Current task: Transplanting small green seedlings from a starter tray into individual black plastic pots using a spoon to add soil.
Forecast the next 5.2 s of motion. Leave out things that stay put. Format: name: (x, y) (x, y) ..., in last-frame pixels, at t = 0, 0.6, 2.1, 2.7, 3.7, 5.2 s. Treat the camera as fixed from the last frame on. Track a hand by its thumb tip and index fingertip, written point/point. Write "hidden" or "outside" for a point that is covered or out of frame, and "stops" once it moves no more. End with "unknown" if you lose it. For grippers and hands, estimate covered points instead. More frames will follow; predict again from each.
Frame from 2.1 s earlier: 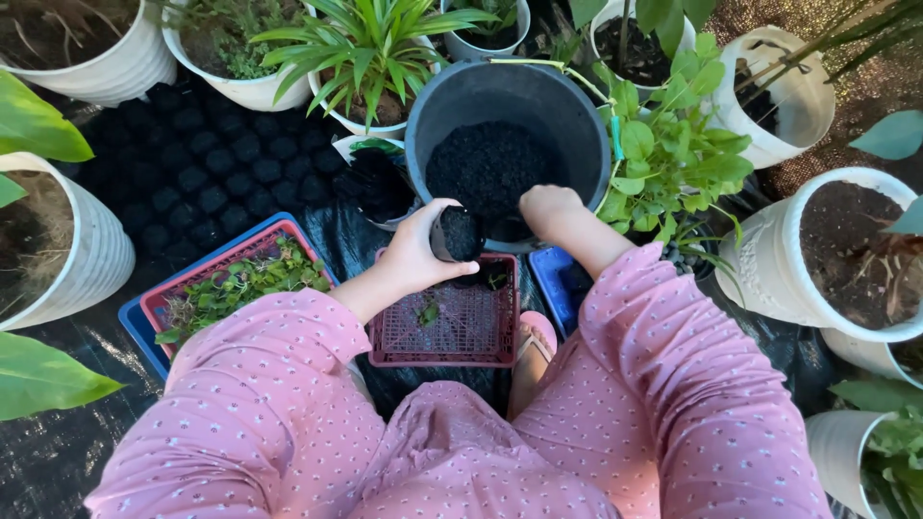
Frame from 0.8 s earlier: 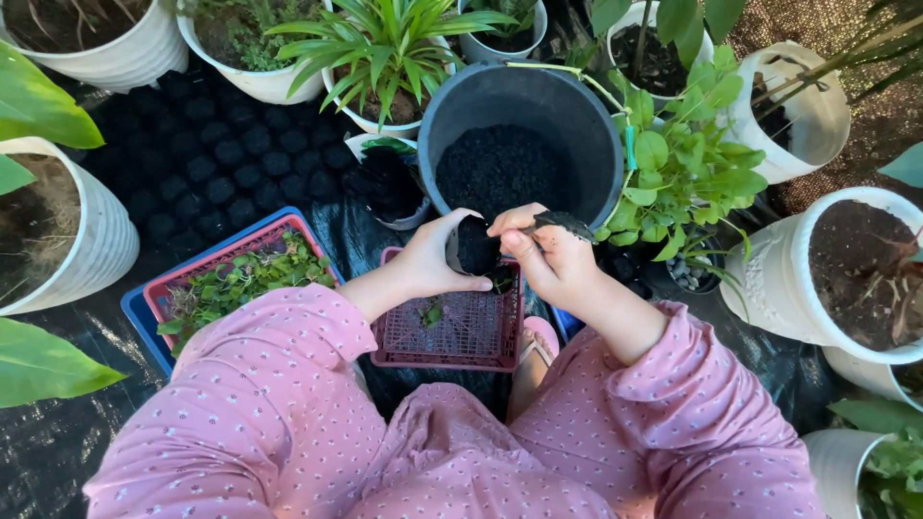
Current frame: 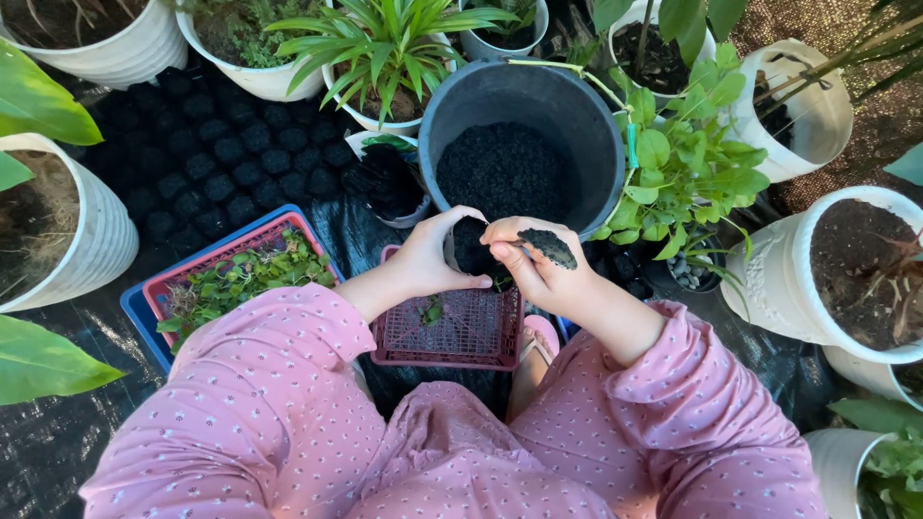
metal spoon: (531, 247) (524, 248) (515, 254) (493, 284) (518, 240) (562, 164)
right hand: (497, 238)/(491, 252) (490, 237)/(485, 247) (484, 239)/(478, 250) (462, 265)/(463, 271) (486, 231)/(475, 238) (556, 151)/(556, 153)

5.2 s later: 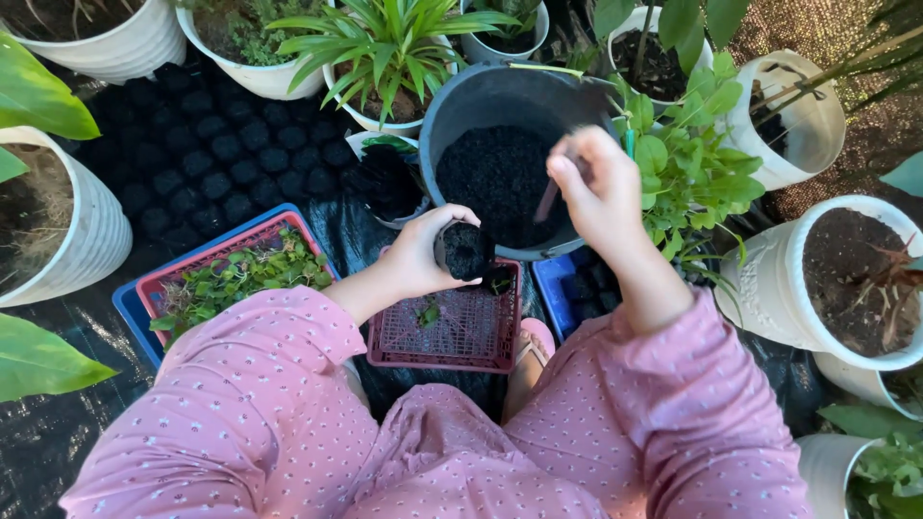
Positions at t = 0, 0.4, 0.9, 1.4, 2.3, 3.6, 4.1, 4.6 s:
small black plastic pot: (463, 251) (467, 255) (466, 257) (466, 253) (463, 237) (448, 259) (432, 259) (415, 265)
metal spoon: (564, 170) (545, 244) (524, 243) (541, 256) (497, 279) hidden (506, 227) hidden
left hand: (484, 279)/(479, 224) (485, 282)/(486, 228) (485, 288)/(488, 230) (484, 280)/(485, 224) (482, 260)/(476, 208) (468, 273)/(459, 226) (452, 271)/(447, 227) (436, 283)/(430, 237)
right hand: (558, 157)/(558, 158) (502, 245)/(517, 243) (485, 238)/(495, 242) (498, 249)/(505, 255) (470, 261)/(472, 261) (529, 234)/(523, 232) (516, 190)/(511, 178) (479, 253)/(453, 244)

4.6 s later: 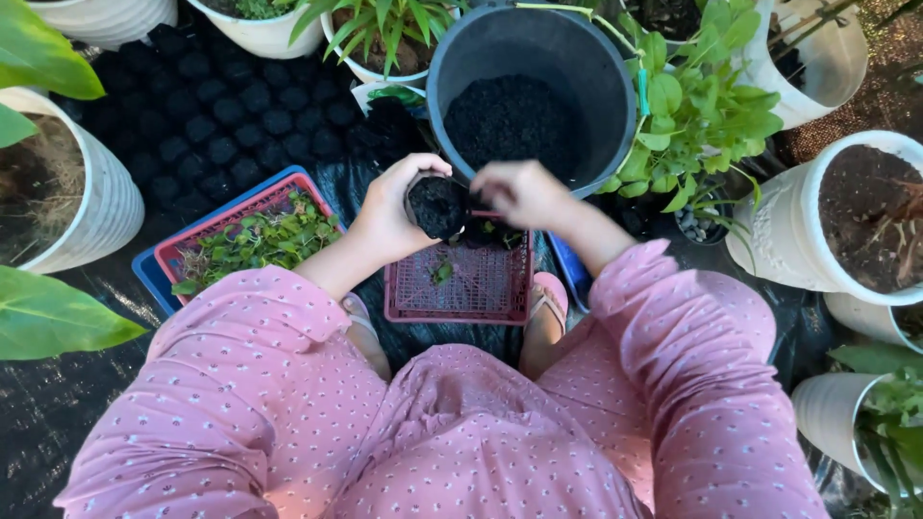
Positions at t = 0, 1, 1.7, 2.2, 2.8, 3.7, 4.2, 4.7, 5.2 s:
small black plastic pot: (437, 205) (433, 212) (459, 220) (460, 217) (458, 218) (433, 215) (445, 220) (442, 218) (433, 193)
small green seedling: (441, 271) (441, 271) (454, 276) (451, 296) (455, 284) (443, 280) (459, 275) (451, 270) (494, 201)
left hand: (458, 223)/(451, 174) (450, 224)/(445, 177) (480, 232)/(475, 185) (482, 231)/(474, 185) (480, 229)/(472, 184) (458, 230)/(446, 183) (468, 233)/(462, 186) (465, 234)/(457, 183) (472, 225)/(451, 157)
right hand: (496, 198)/(470, 189) (464, 269)/(455, 268) (466, 275)/(464, 267) (486, 280)/(479, 275) (464, 270)/(463, 272) (446, 278)/(444, 272) (448, 283)/(454, 263) (457, 275)/(451, 262) (506, 193)/(500, 178)

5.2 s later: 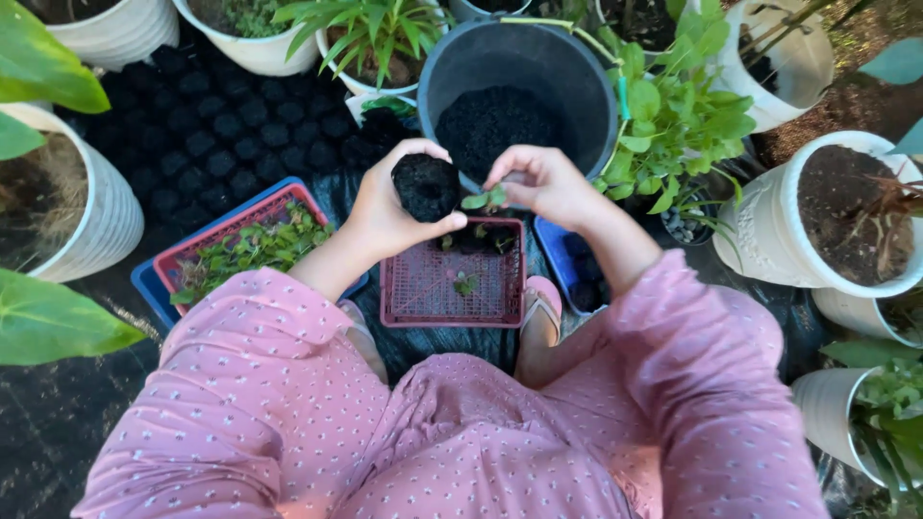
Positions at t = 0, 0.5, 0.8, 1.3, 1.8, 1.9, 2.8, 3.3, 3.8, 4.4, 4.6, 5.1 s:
small black plastic pot: (425, 187) (466, 210) (468, 202) (465, 190) (468, 201) (469, 201) (473, 206) (472, 203) (470, 204) (474, 207) (475, 208) (478, 214)
small green seedling: (485, 199) (519, 175) (520, 171) (518, 173) (511, 180) (511, 181) (512, 189) (522, 182) (514, 169) (527, 154) (511, 180) (499, 202)
left hand: (462, 217)/(441, 153) (492, 260)/(497, 191) (490, 252)/(500, 187) (489, 242)/(498, 174) (489, 254)/(502, 187) (490, 253)/(504, 185) (487, 258)/(507, 187) (487, 253)/(507, 180) (485, 253)/(504, 180) (484, 253)/(499, 185) (489, 252)/(501, 186) (492, 259)/(501, 190)
right hand: (496, 192)/(490, 178) (523, 171)/(512, 147) (525, 167)/(513, 145) (521, 176)/(517, 158) (508, 180)/(502, 173) (506, 182)/(501, 174) (500, 187)/(501, 173) (510, 181)/(506, 164) (512, 167)/(507, 161) (542, 143)/(540, 145) (521, 164)/(524, 168) (503, 184)/(503, 192)

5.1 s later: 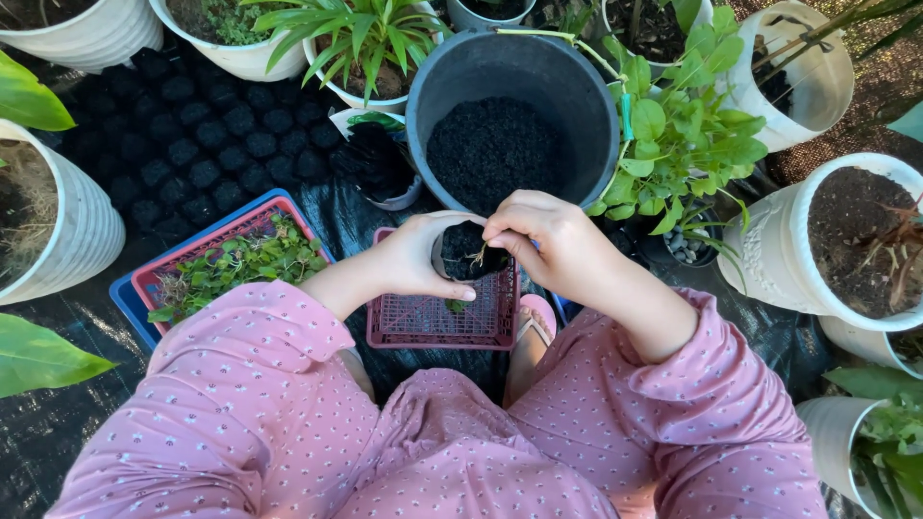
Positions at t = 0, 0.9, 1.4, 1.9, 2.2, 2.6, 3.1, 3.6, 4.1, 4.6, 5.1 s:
small green seedling: (480, 252) hidden hidden hidden hidden hidden (489, 240) (493, 245) (480, 233) stops
right hand: (485, 232)/(486, 240) (465, 254)/(478, 258) (468, 265)/(472, 265) (472, 265)/(471, 263) (475, 264)/(476, 264) (477, 265)/(487, 267) (478, 265)/(479, 255) (542, 144)/(523, 147) (521, 214)/(524, 216) (523, 183)/(518, 190) (541, 167)/(532, 165)

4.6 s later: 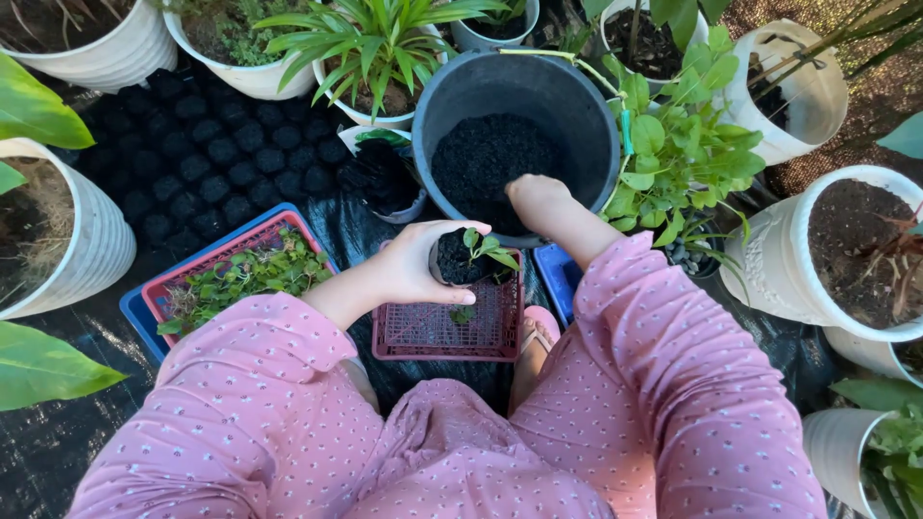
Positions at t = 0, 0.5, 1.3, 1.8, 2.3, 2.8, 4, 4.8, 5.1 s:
small black plastic pot: (460, 257) (462, 256) (478, 268) (468, 262) (472, 260) (471, 260) (472, 262) (468, 243) (464, 243)
metal spoon: hidden (514, 174) (557, 184) (521, 263) (529, 217) (529, 201) (508, 200) (536, 243) (516, 228)
small green seedling: (486, 248) (487, 246) (501, 261) hidden hidden hidden hidden (482, 224) (472, 223)
left hand: (472, 298)/(486, 228) (474, 298)/(488, 227) (486, 316)/(500, 248) (481, 308)/(491, 248) (482, 305)/(492, 246) (484, 303)/(495, 236) (485, 306)/(496, 235) (486, 281)/(490, 211) (483, 280)/(487, 208)
right hand: (525, 196)/(520, 203) (542, 181)/(533, 179) (524, 215)/(528, 202) (476, 252)/(485, 254) (498, 232)/(501, 229) (495, 216)/(499, 210) (483, 229)/(485, 225) (500, 235)/(510, 236) (482, 233)/(494, 229)

